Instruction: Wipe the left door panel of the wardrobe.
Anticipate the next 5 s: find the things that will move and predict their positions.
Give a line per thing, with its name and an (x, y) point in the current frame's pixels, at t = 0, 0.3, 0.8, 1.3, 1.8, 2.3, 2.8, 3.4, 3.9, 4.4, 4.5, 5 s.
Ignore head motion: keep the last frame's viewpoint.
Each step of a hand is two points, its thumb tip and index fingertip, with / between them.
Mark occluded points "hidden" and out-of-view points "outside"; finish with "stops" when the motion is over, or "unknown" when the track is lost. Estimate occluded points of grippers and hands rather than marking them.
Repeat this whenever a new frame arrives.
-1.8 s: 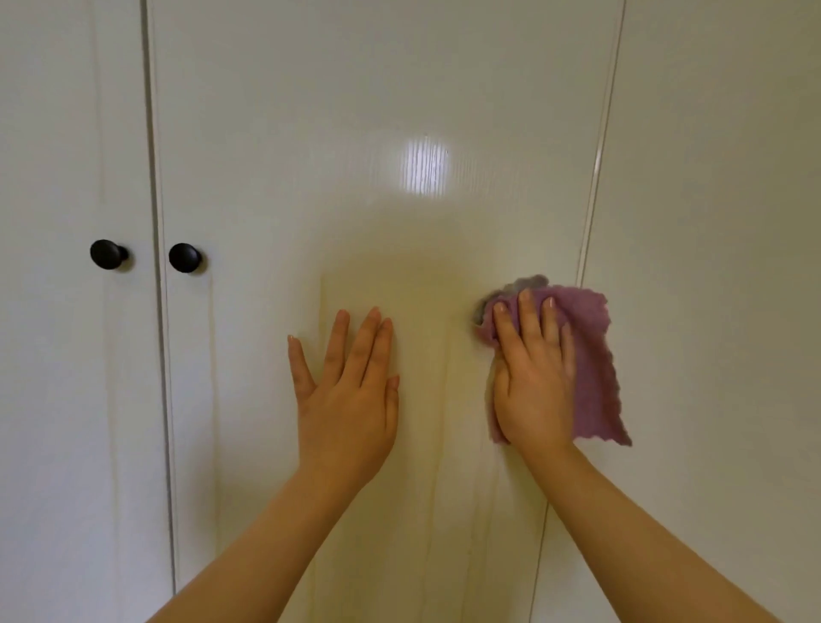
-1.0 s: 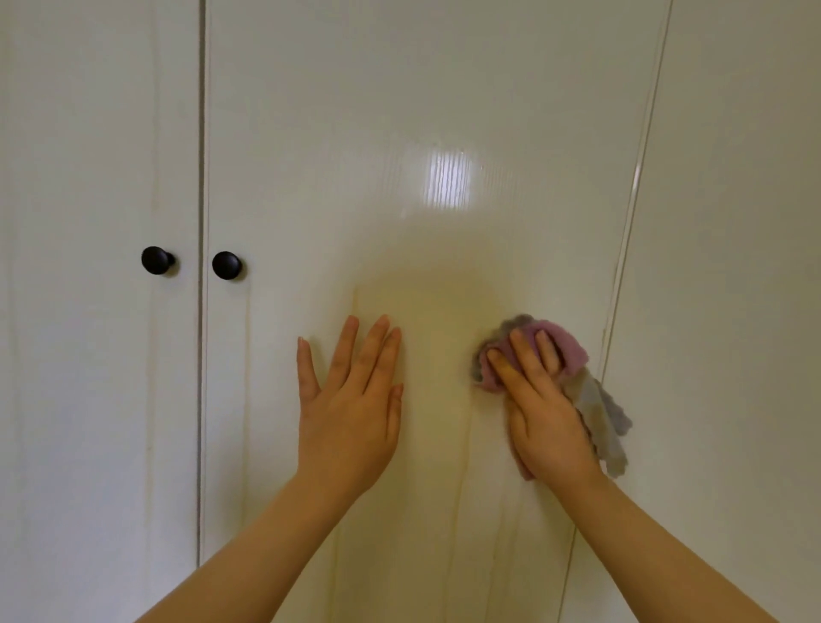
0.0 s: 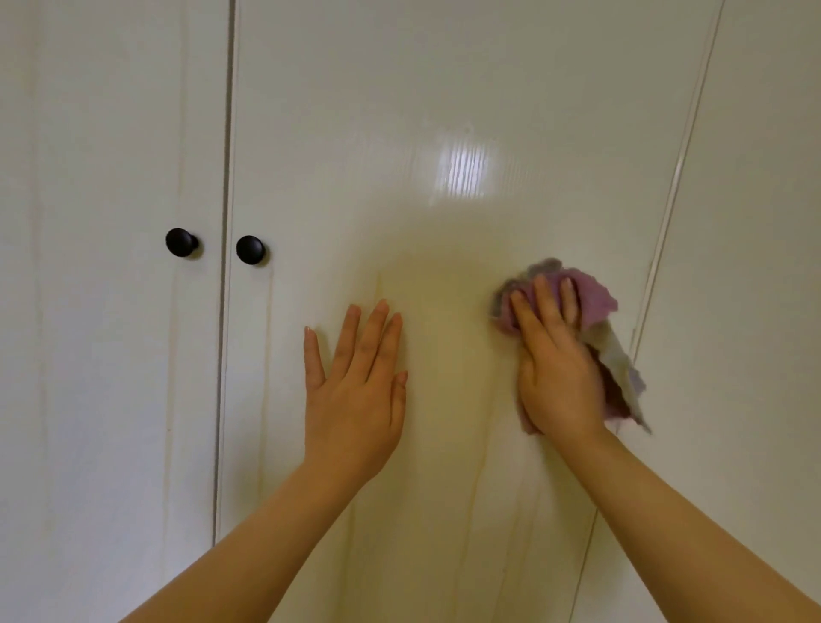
purple and grey cleaning cloth: (573, 337) (445, 282) (387, 331) (337, 269) (302, 324) (365, 287) (310, 376) (299, 395) (423, 350) (471, 358) (428, 420) (597, 334)
left hand: (393, 364)/(384, 311) (314, 356)/(303, 305) (231, 351)/(223, 303) (198, 345)/(195, 297) (192, 347)/(196, 304) (213, 373)/(216, 324) (209, 390)/(214, 341) (208, 401)/(219, 356) (258, 394)/(271, 349) (308, 397)/(317, 351) (311, 401)/(322, 354) (388, 409)/(396, 359)
right hand: (536, 333)/(519, 289) (408, 289)/(387, 255) (341, 354)/(323, 336) (286, 276)/(267, 267) (252, 334)/(222, 331) (303, 313)/(286, 281) (260, 381)/(248, 355) (261, 414)/(248, 410) (372, 366)/(350, 354) (415, 388)/(390, 355) (387, 426)/(372, 416) (550, 361)/(531, 325)

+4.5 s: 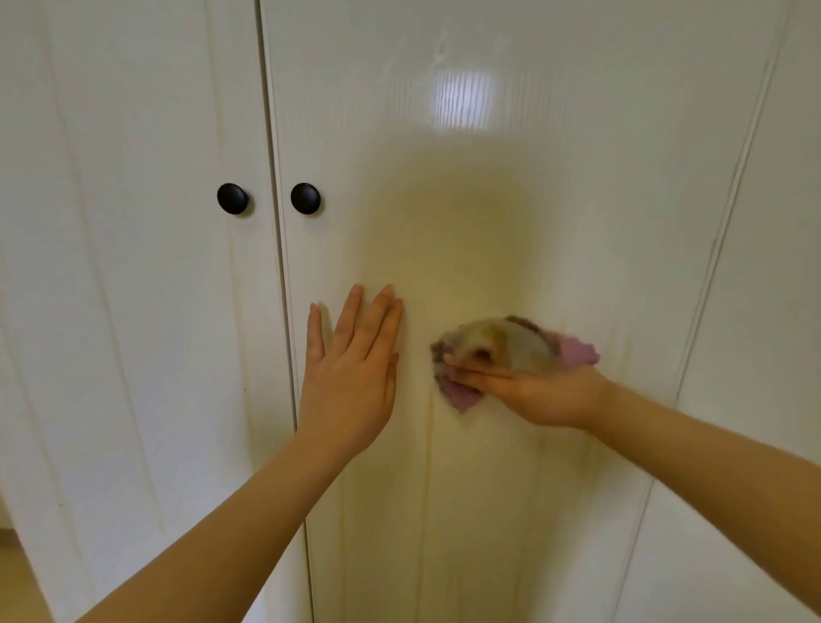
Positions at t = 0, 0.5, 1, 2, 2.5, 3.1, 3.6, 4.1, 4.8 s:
purple and grey cleaning cloth: (503, 353) (674, 248) (665, 352) (681, 348) (631, 467) (622, 392) (614, 462) (556, 426) (461, 440)
left hand: (386, 346)/(388, 299) (464, 346)/(465, 296) (511, 354)/(510, 306) (500, 408)/(477, 361) (512, 427)/(489, 376) (505, 428)/(491, 372) (492, 432)/(471, 379) (451, 425)/(428, 373) (374, 423)/(354, 372)
right hand: (463, 363)/(445, 355) (622, 283)/(596, 249) (606, 381)/(579, 356) (635, 362)/(616, 319) (589, 470)/(593, 413) (585, 395)/(593, 345) (569, 464)/(572, 410) (530, 425)/(532, 374) (433, 447)/(430, 392)

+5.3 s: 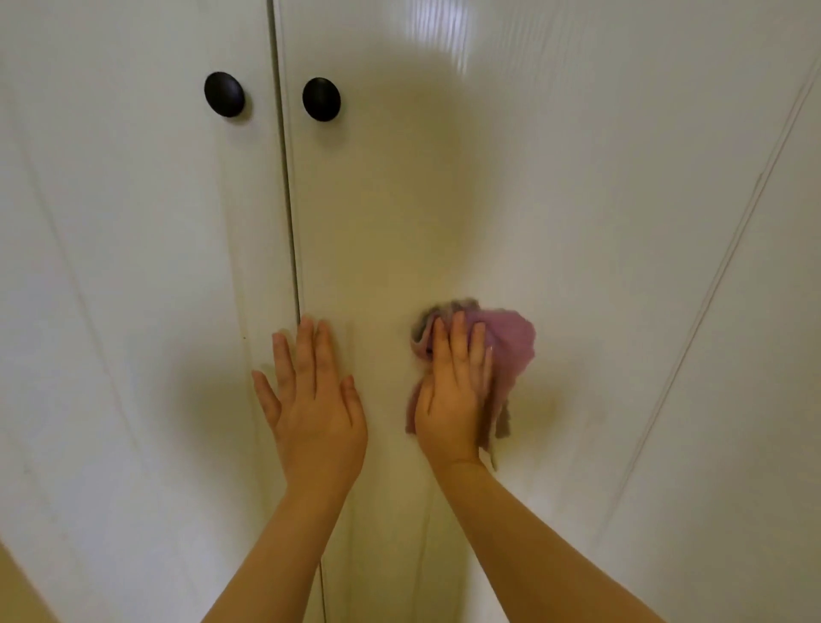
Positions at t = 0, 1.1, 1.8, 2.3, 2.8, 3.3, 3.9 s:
purple and grey cleaning cloth: (477, 362) (393, 390) (458, 351) (468, 429) (543, 391) (617, 413) (625, 428)
left hand: (340, 375)/(312, 321) (258, 396)/(235, 333) (328, 398)/(314, 336) (367, 389)/(355, 335) (454, 389)/(443, 334) (502, 391)/(494, 337) (505, 399)/(487, 345)
right hand: (439, 366)/(447, 310) (359, 407)/(351, 348) (417, 350)/(418, 295) (440, 427)/(446, 384) (528, 381)/(533, 344) (580, 393)/(589, 356) (609, 415)/(619, 383)

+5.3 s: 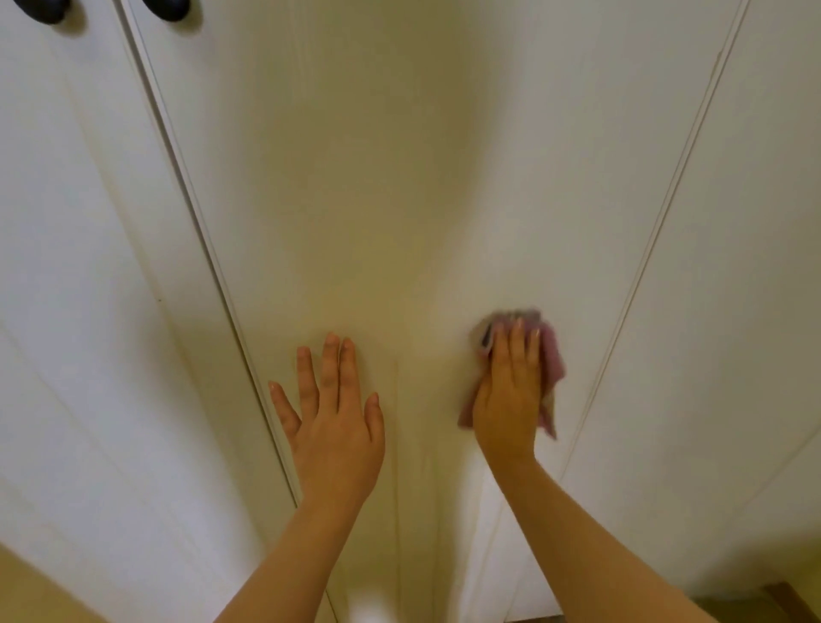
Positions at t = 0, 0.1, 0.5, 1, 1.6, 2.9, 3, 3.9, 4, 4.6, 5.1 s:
purple and grey cleaning cloth: (520, 366) (540, 352) (424, 398) (361, 359) (334, 430) (344, 410) (336, 416) (342, 411) (340, 403) (337, 417) (345, 435)
left hand: (366, 392)/(335, 340) (354, 401)/(323, 351) (300, 417)/(267, 369) (250, 410)/(212, 369) (228, 431)/(195, 388) (290, 407)/(298, 381) (274, 401)/(289, 377) (372, 406)/(338, 354) (368, 405)/(344, 357) (333, 421)/(334, 389) (342, 444)/(360, 413)
right hand: (495, 366)/(504, 322) (491, 353)/(500, 306) (397, 419)/(379, 368) (334, 381)/(327, 327) (329, 421)/(282, 400) (317, 422)/(313, 375) (319, 418)/(313, 373) (384, 396)/(369, 346) (380, 386)/(370, 342) (393, 386)/(381, 342) (472, 399)/(463, 355)

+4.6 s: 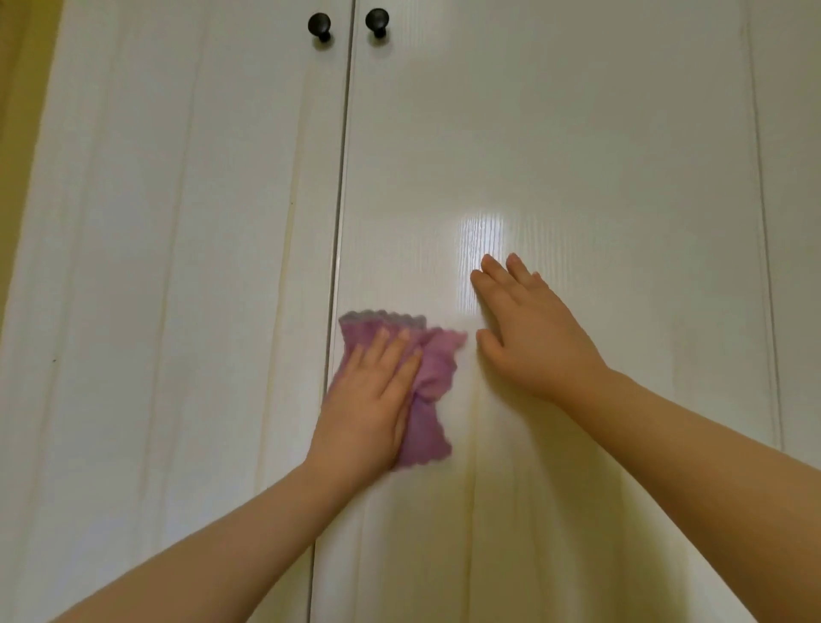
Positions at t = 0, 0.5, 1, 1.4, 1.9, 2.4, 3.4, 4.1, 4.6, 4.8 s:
purple and grey cleaning cloth: (404, 383) (409, 415) (424, 315) (440, 329) (553, 415) (554, 295) (596, 308) (575, 366) (618, 455) (640, 522)
left hand: (399, 385)/(408, 342) (402, 428)/(433, 385) (443, 308)/(445, 268) (454, 331)/(455, 297) (561, 418)/(581, 401) (571, 298)/(575, 270) (614, 312)/(621, 286) (606, 383)/(600, 348) (623, 464)/(634, 430) (662, 573)/(683, 525)
right hand: (478, 319)/(470, 258) (581, 324)/(563, 299) (614, 332)/(591, 297) (710, 337)/(675, 289) (762, 360)/(735, 293) (773, 367)/(729, 294) (775, 368)/(749, 296) (772, 403)/(723, 323) (743, 422)/(692, 352) (733, 436)/(693, 354)

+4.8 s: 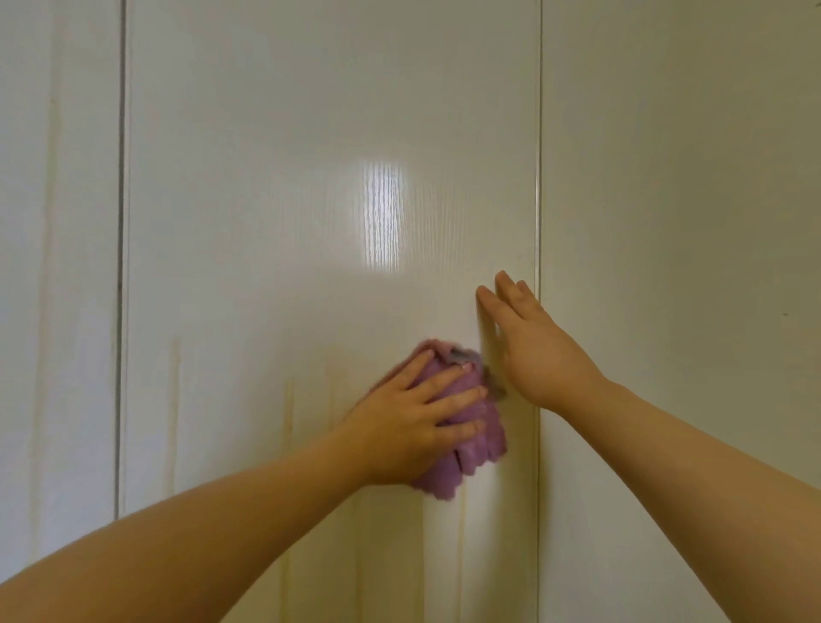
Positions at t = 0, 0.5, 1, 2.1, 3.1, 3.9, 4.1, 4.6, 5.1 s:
purple and grey cleaning cloth: (439, 417) (380, 363) (296, 347) (197, 415) (220, 520) (257, 488) (281, 525) (310, 536) (323, 454)
left hand: (448, 453)/(470, 415) (398, 383)/(408, 353) (312, 348)/(324, 311) (192, 407)/(222, 372) (231, 531)/(253, 462) (274, 491)/(271, 427) (300, 531)/(296, 463) (318, 547)/(340, 479) (341, 466)/(339, 406)
right hand: (502, 340)/(481, 275) (509, 334)/(483, 274) (478, 350)/(448, 290) (373, 342)/(357, 286) (377, 351)/(357, 292) (435, 387)/(416, 339) (443, 409)/(416, 354) (476, 440)/(458, 379) (495, 476)/(477, 409)

